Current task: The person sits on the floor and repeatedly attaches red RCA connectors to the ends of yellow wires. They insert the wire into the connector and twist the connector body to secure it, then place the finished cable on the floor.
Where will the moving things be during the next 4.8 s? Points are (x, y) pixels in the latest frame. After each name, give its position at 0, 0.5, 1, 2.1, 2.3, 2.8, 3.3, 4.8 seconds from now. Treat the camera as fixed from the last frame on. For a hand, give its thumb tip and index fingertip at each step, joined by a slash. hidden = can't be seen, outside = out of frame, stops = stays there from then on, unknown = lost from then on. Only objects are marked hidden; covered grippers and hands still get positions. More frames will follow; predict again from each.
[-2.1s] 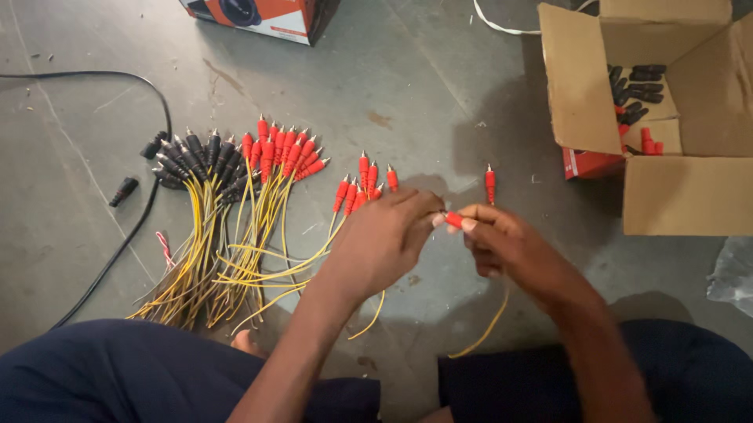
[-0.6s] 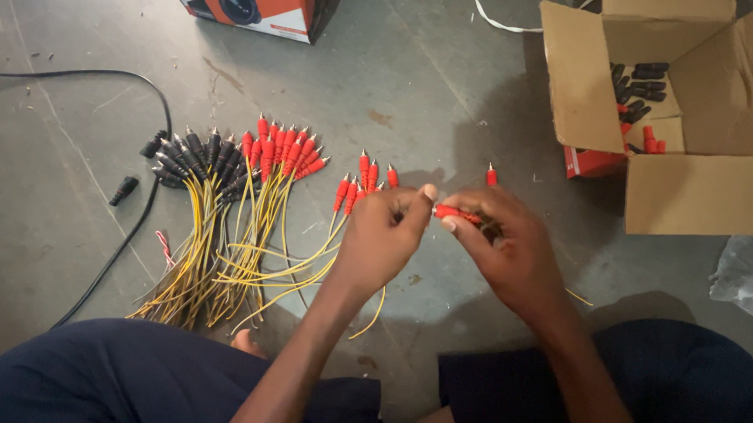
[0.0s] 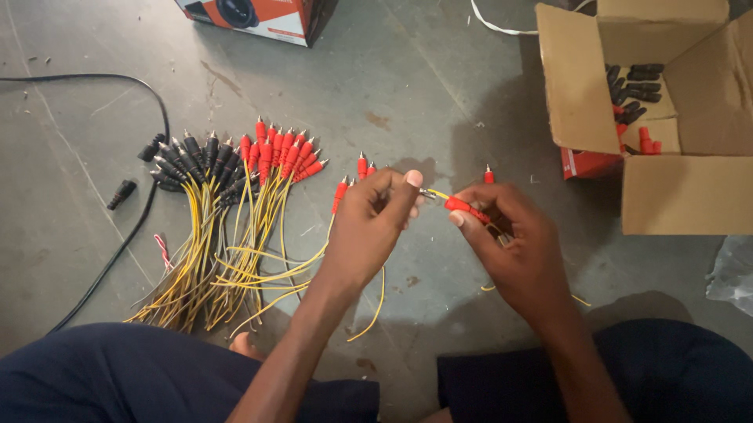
yellow wire with red RCA connector: (461, 208) (465, 217) (468, 217) (448, 210) (457, 208) (484, 221) (485, 220) (456, 207)
left hand: (418, 175)/(419, 207) (429, 185)/(429, 197) (423, 186)/(430, 200) (434, 190)/(437, 202) (421, 181)/(428, 189) (439, 200)/(443, 201) (438, 200)/(449, 200) (428, 180)/(428, 200)
right hand: (456, 219)/(461, 202) (454, 216)/(455, 211) (457, 216)/(457, 213) (458, 223)/(445, 208) (463, 225)/(460, 202) (479, 226)/(480, 214) (477, 226)/(479, 214) (466, 230)/(464, 204)

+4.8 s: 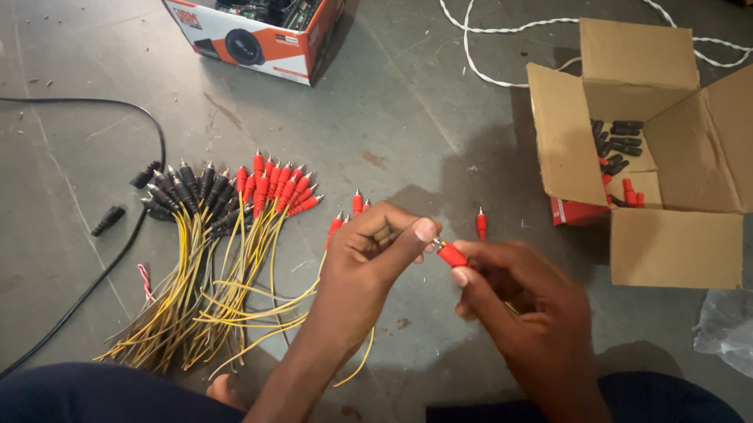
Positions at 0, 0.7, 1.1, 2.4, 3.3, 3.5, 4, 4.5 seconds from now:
yellow wire with red RCA connector: (453, 255) (451, 254) (455, 258) (443, 261) (516, 224) (500, 220) (487, 229) (487, 229)
yellow wire with red RCA connector: hidden (384, 217) (384, 217) (384, 217) (384, 217) (391, 223) (391, 226) (414, 223)
left hand: (426, 228)/(425, 246) (436, 238)/(445, 243) (436, 238)/(453, 239) (430, 237)/(450, 248) (390, 213)/(405, 216) (392, 235)/(387, 239) (384, 272)/(385, 272) (379, 205)/(407, 226)
right hand: (462, 279)/(460, 252) (461, 262)/(452, 260) (471, 246)/(444, 289) (460, 258)/(448, 307) (520, 241)/(529, 252) (492, 222)/(508, 220) (405, 270)/(419, 270) (449, 285)/(448, 287)

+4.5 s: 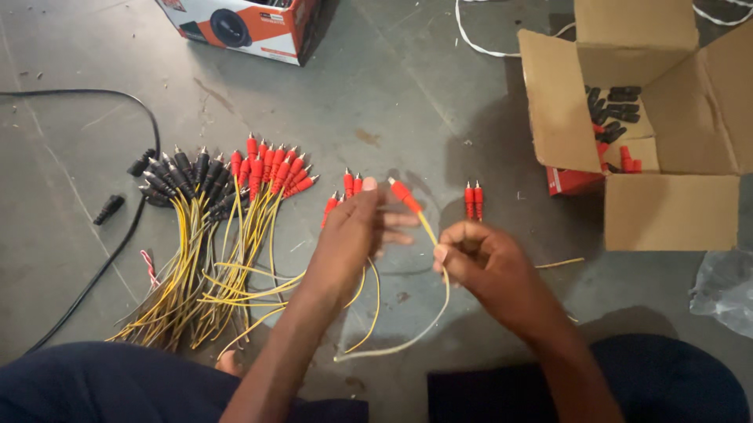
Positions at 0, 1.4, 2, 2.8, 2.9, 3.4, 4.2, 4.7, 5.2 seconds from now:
yellow wire with red RCA connector: (405, 196) (435, 228) (430, 234) (452, 238) (452, 238) (449, 237) (435, 224) stops
left hand: (370, 181)/(400, 201) (415, 201)/(399, 234) (419, 215)/(403, 244) (419, 200)/(425, 215) (414, 198)/(425, 212) (408, 194)/(423, 207) (418, 209)/(427, 202) (419, 202)/(432, 205) (422, 207)/(436, 206)
right hand: (443, 256)/(442, 258) (427, 254)/(442, 236) (430, 238)/(430, 228) (436, 232)/(436, 230) (435, 234)/(433, 237) (433, 233)/(432, 232) (442, 236)/(435, 221) (445, 233)/(432, 227) (448, 235)/(435, 259)

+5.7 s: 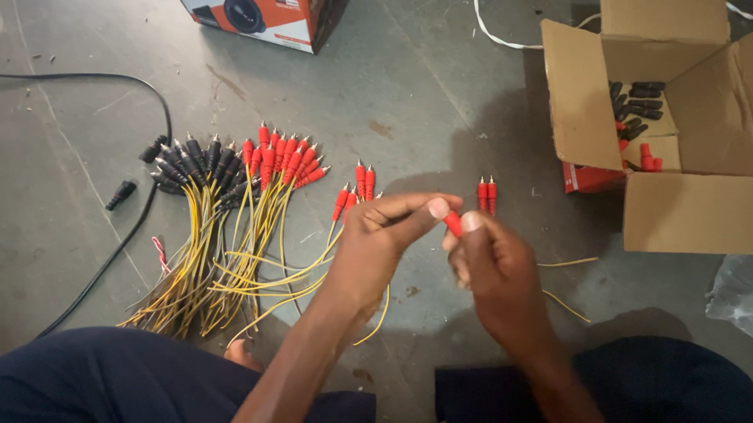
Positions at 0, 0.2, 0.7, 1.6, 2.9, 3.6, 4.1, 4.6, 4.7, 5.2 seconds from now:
yellow wire with red RCA connector: (454, 223) (447, 217) (439, 220) hidden (496, 214) stops
yellow wire with red RCA connector: (371, 182) (371, 182) (371, 182) (371, 182) (413, 217) (449, 240) (448, 251) (441, 239) (440, 238) (453, 235)
left hand: (443, 204)/(458, 204) (435, 202)/(449, 201) (430, 199)/(445, 202) (371, 236)/(350, 235) (418, 191)/(425, 193) (439, 216)/(451, 224) (441, 228)/(425, 234) (431, 204)/(390, 248) (434, 201)/(393, 246) (433, 202)/(403, 241)
right hand: (469, 221)/(451, 247) (453, 235)/(449, 244) (436, 229)/(432, 246) (466, 208)/(485, 186) (429, 314)/(427, 301) (465, 232)/(466, 273) (460, 242)/(468, 285) (438, 252)/(448, 238) (437, 251)/(451, 238) (447, 248)/(465, 244)

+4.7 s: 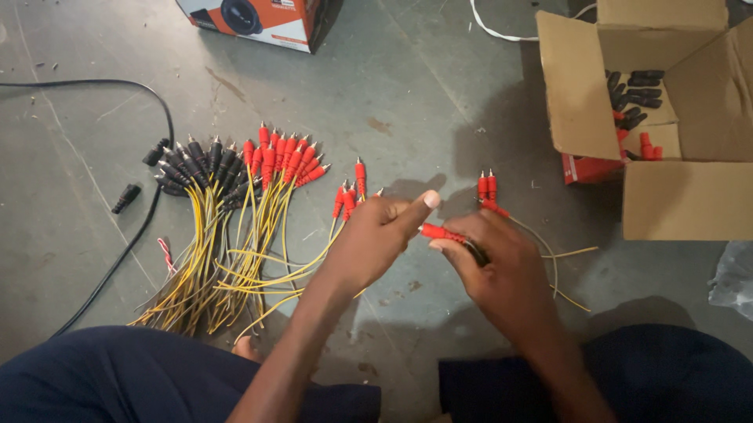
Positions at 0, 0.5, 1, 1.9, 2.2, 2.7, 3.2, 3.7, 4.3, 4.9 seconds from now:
yellow wire with red RCA connector: (439, 233) (451, 229) (450, 232) (455, 233) (458, 239) (462, 237) (449, 219) (454, 223) (448, 213) (445, 216)
left hand: (433, 197)/(394, 242) (431, 197)/(403, 236) (430, 202)/(402, 234) (425, 182)/(418, 201) (408, 180)/(411, 202) (403, 170)/(403, 190) (434, 195)/(437, 210) (440, 203)/(452, 209) (434, 198)/(445, 198) (438, 202)/(453, 203)
right hand: (437, 246)/(451, 232) (447, 242)/(465, 238) (443, 243)/(463, 240) (445, 233)/(442, 244) (438, 234)/(436, 245) (445, 243)/(437, 214) (448, 235)/(442, 212) (466, 208)/(443, 232) (461, 226)/(453, 234) (455, 220)/(444, 248)

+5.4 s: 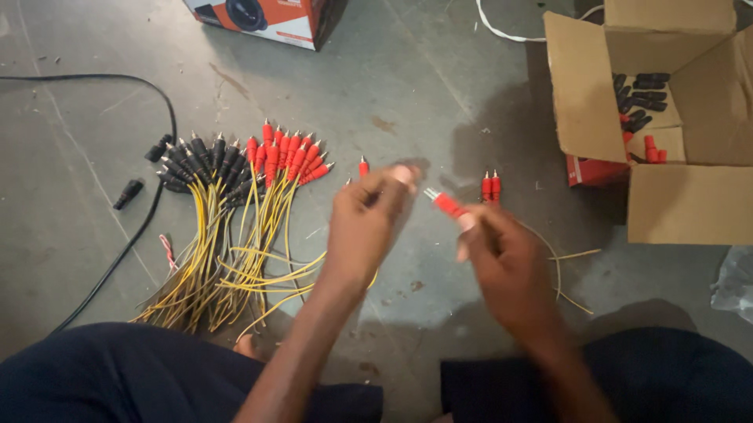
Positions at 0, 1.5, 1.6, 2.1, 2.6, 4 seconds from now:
yellow wire with red RCA connector: (449, 207) (473, 175) stops
yellow wire with red RCA connector: (364, 168) (441, 199) (438, 208) (443, 218) (440, 216) (443, 223)
left hand: (403, 177)/(416, 178) (415, 200)/(408, 201) (413, 191)/(413, 196) (428, 198)/(408, 206) (425, 196)/(408, 222) (435, 213)/(433, 237)
right hand: (469, 222)/(460, 221) (454, 210)/(440, 230) (456, 212)/(445, 243) (455, 211)/(449, 253) (454, 219)/(455, 242) (453, 223)/(464, 232)

